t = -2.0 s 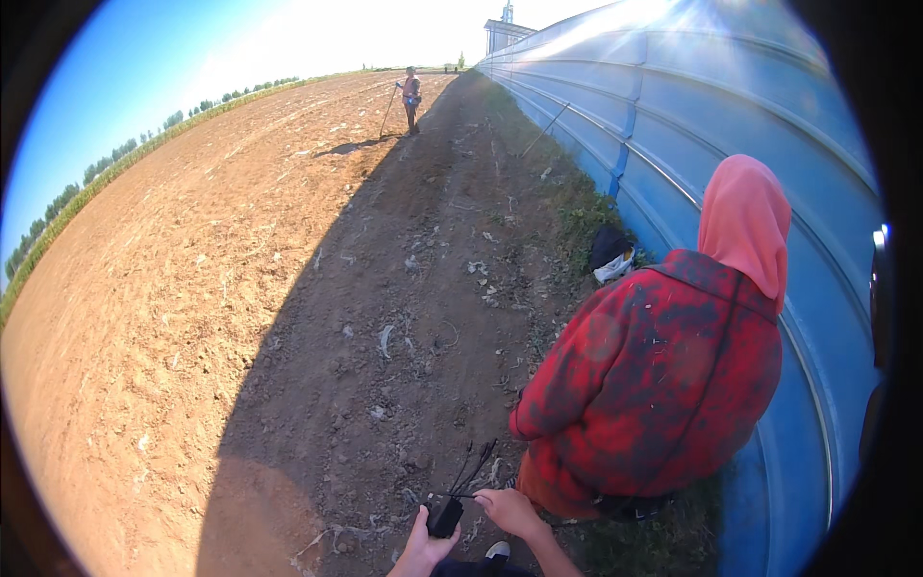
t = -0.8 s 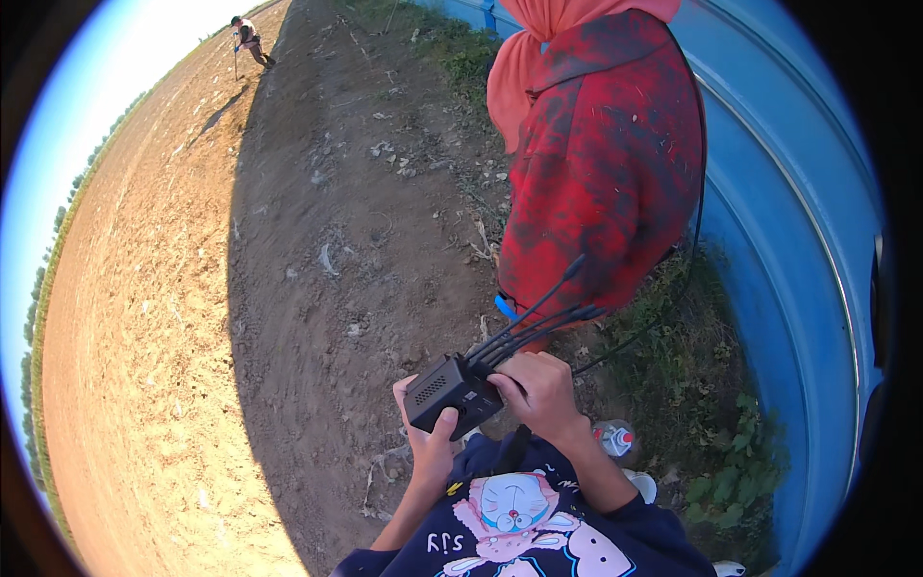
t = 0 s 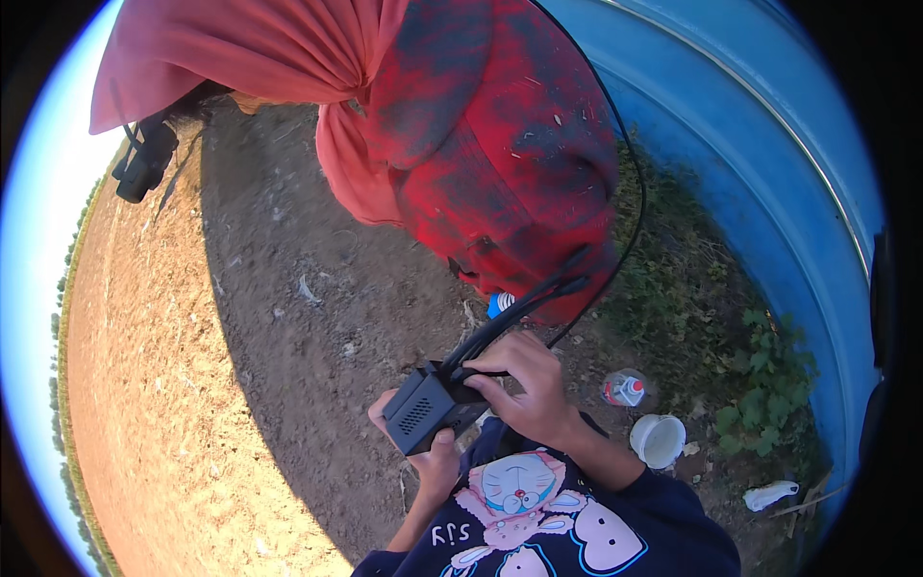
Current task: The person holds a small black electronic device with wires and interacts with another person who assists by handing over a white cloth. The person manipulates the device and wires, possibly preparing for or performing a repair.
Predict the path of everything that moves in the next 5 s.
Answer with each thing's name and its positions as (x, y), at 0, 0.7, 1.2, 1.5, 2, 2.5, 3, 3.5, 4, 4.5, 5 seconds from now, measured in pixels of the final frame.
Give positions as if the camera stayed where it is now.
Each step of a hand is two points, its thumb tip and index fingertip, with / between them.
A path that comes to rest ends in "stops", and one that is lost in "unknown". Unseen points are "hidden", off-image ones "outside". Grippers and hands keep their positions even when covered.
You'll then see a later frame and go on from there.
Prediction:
black electronic box with wires: (431, 407) (464, 360) (447, 359) (461, 367) (456, 370) (447, 380) (431, 387) (440, 381) (446, 378) (478, 383) (486, 381)
long black cable: (623, 257) (611, 197) (531, 259) (610, 255) (627, 255) (638, 245) (679, 217) (630, 237) (547, 291) (578, 298) (627, 263)
left hand: (443, 434)/(403, 391) (482, 379)/(431, 352) (442, 369)/(422, 357) (477, 386)/(429, 362) (479, 385)/(425, 363) (470, 394)/(420, 371) (436, 395)/(399, 385) (458, 399)/(410, 379) (473, 393)/(416, 370) (499, 398)/(452, 368) (501, 400)/(457, 369)
right hand: (472, 379)/(475, 366) (494, 330)/(491, 318) (529, 270)/(520, 257) (483, 342)/(473, 323) (478, 344)/(468, 326) (472, 354)/(456, 340) (514, 286)/(510, 280) (457, 355)/(447, 341) (474, 354)/(459, 334) (524, 369)/(515, 351) (540, 376)/(535, 364)

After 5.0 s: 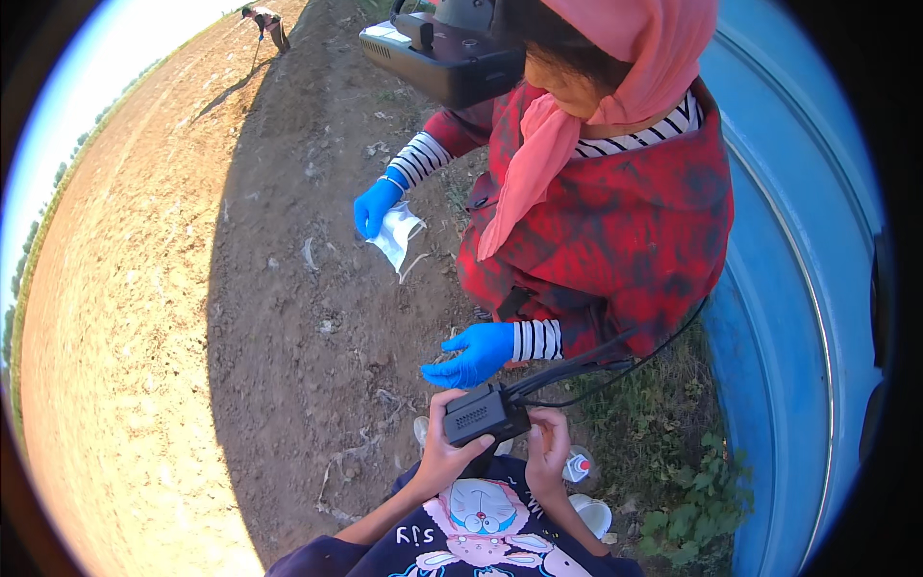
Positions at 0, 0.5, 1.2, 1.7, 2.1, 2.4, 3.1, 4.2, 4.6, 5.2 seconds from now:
black electronic box with wires: (483, 415) (483, 419) (490, 434) (440, 454) (439, 449) (435, 437) (423, 429) (440, 419) (444, 422) (457, 418)
long black cable: (645, 358) (611, 365) (632, 353) (612, 360) (620, 366) (478, 388) (574, 357) (613, 354) stops
white elastic string: (412, 265) (412, 265) (412, 265) (412, 265) (412, 265) (412, 265) (460, 358) (451, 359) (435, 372) (449, 383)
left hand: (493, 438)/(463, 395) (490, 442)/(463, 398) (492, 452)/(490, 405) (441, 465)/(422, 421) (441, 459)/(420, 415) (435, 448)/(413, 407) (423, 435)/(393, 392) (464, 432)/(450, 398) (466, 432)/(454, 398) (478, 424)/(457, 387)
right hand: (532, 428)/(531, 415) (495, 444)/(523, 401) (491, 458)/(517, 408) (530, 404)/(529, 399) (513, 402)/(515, 398) (512, 366)/(508, 361) (472, 387)/(474, 364) (460, 392)/(447, 365) (467, 416)/(448, 374) (484, 412)/(475, 395)

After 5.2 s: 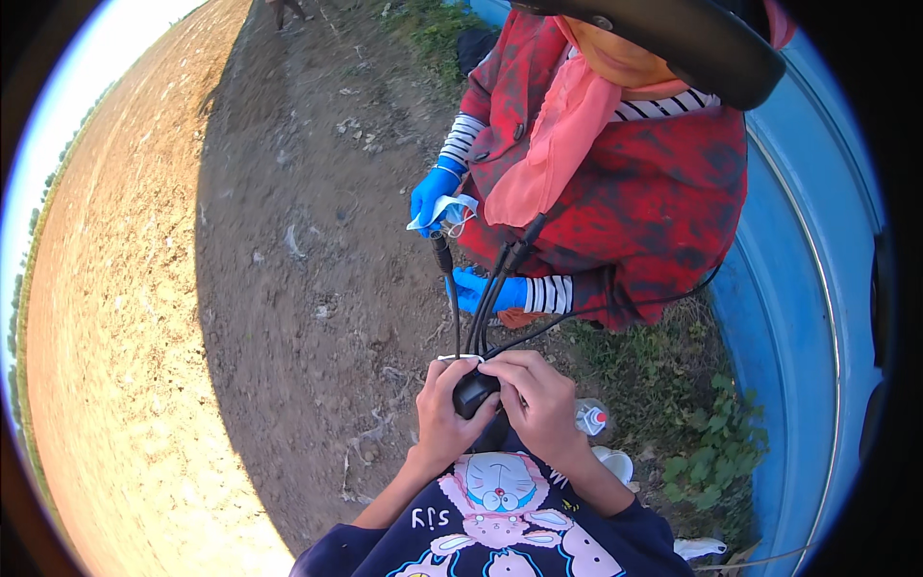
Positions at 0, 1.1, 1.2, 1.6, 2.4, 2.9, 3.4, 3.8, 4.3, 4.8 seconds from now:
black electronic box with wires: (475, 392) (486, 393) (486, 391) (487, 392) (485, 388) (497, 378) (489, 377) (494, 372) stops
long black cable: (635, 303) (583, 320) (582, 320) (581, 327) (576, 329) (579, 320) (578, 315) (580, 313) (585, 313) (589, 310)
white elastic string: (461, 358) (493, 356) (491, 352) (490, 366) (487, 371) (493, 366) (493, 364) (492, 363) (494, 363) (488, 368)
left hand: (496, 396)/(471, 360) (512, 398)/(454, 365) (511, 398)/(453, 365) (514, 401)/(465, 364) (512, 399)/(466, 357) (505, 392)/(468, 347) (506, 391)/(486, 341) (502, 386)/(481, 340) (492, 381)/(475, 336) (488, 375)/(469, 339)
right hand: (502, 383)/(491, 366) (510, 379)/(511, 366) (511, 377)/(511, 363) (512, 397)/(507, 383) (507, 393)/(505, 398) (514, 405)/(508, 407) (505, 380)/(500, 388) (506, 384)/(500, 389) (511, 397)/(506, 405) (496, 421)/(495, 422)

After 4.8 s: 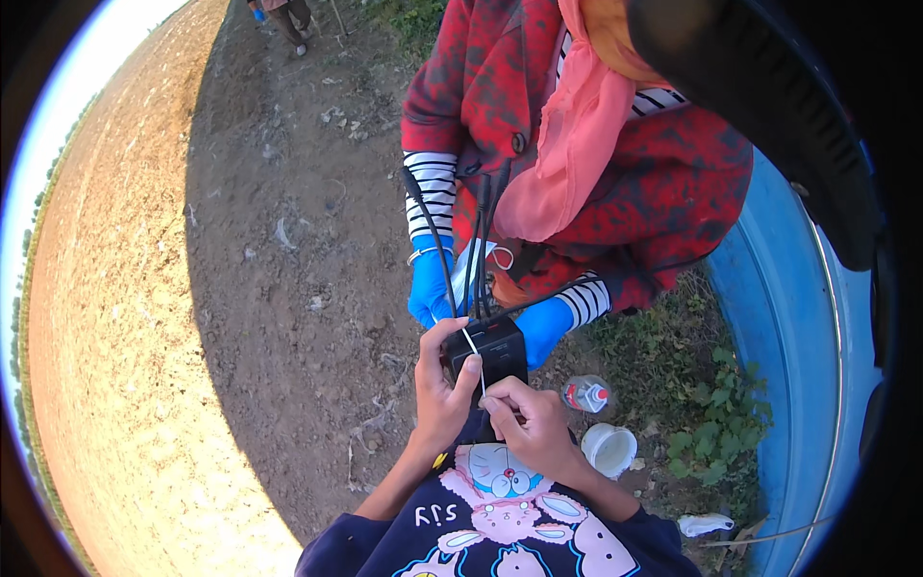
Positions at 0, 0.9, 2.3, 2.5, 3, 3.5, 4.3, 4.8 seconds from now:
black electronic box with wires: (489, 355) (480, 356) (506, 336) (504, 335) (498, 341) (485, 335) stops
long black cable: (580, 284) (564, 284) (563, 302) (565, 299) (567, 303) (560, 307) stops
white elastic string: (475, 351) (467, 356) (524, 313) (517, 314) (514, 316) (501, 359) (457, 365) (464, 369)
left hand: (477, 358)/(456, 320) (463, 347)/(442, 317) (516, 344)/(481, 313) (512, 343)/(478, 316) (506, 340)/(475, 317) (437, 380)/(424, 360) (439, 391)/(442, 386) (458, 365)/(458, 346)
right hand: (489, 405)/(487, 406) (476, 410)/(468, 419) (480, 390)/(482, 404) (475, 394)/(480, 410) (469, 397)/(473, 407) (469, 391)/(466, 400) (466, 374)/(456, 384) (460, 379)/(457, 386)

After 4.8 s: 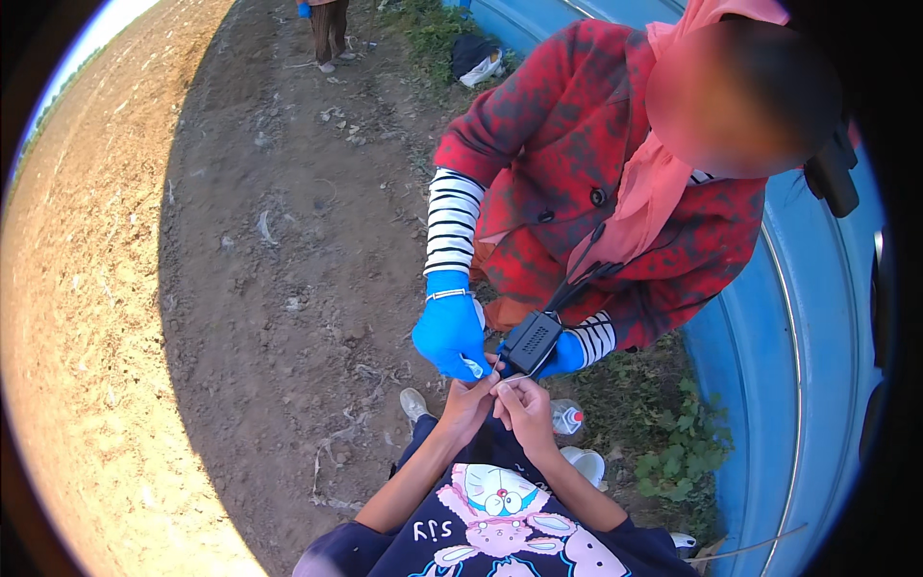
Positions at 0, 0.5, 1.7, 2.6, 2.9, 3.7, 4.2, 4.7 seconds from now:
black electronic box with wires: (529, 343) (529, 343) (521, 328) (513, 333) (507, 344) (510, 367) (511, 377) (513, 378)
white elastic string: (500, 378) (501, 363) (483, 364) (481, 352) (480, 348) (473, 365) (470, 366) (483, 374)
left hand: (494, 374)/(491, 356) (492, 356)/(488, 347) (485, 356)/(485, 345) (489, 353)/(487, 354) (484, 350)/(484, 355) (474, 370)/(475, 369) (474, 379)/(473, 377) (484, 377)/(476, 373)
right hand: (500, 387)/(493, 394) (508, 392)/(513, 393) (493, 370)/(493, 368) (490, 339)/(491, 336) (485, 343)/(487, 337) (497, 358)/(480, 357) (495, 363)/(495, 365) (496, 366)/(493, 369)

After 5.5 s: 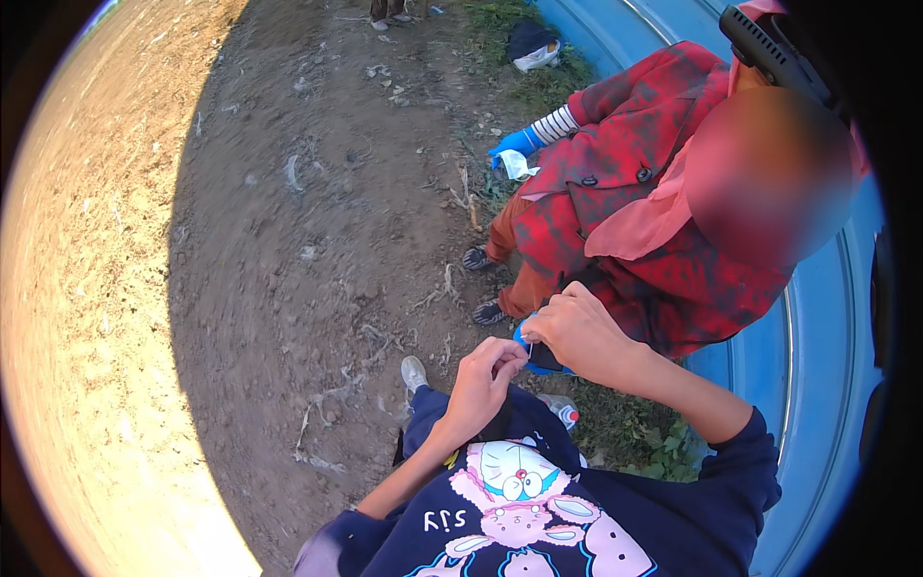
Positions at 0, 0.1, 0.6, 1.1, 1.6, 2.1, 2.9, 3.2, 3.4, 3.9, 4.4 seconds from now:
black electronic box with wires: (545, 353) (546, 355) (547, 352) (544, 347) (547, 327) (556, 325) (560, 319) (557, 322) (555, 320) stops
white elastic string: (529, 348) (532, 345) (529, 331) (545, 348) (539, 334) (542, 326) (546, 309) (541, 311) (539, 305) stops
left hand: (519, 362)/(520, 354) (528, 363)/(530, 355) (538, 353)/(535, 344) (536, 341)/(529, 321) (547, 333)/(538, 314) (549, 325)/(544, 313) (539, 317)/(534, 317) (537, 320)/(534, 319) (534, 319)/(533, 316) (515, 331)/(522, 324) (518, 328)/(525, 323)
right hand: (543, 336)/(535, 341) (542, 337)/(536, 341) (541, 336)/(542, 338) (548, 335)/(543, 337) (555, 333)/(547, 328) (559, 331)/(553, 320) (556, 291)/(562, 283) (551, 280)/(556, 273) (546, 275)/(553, 268) (542, 266)/(550, 260) (544, 259)/(548, 261)

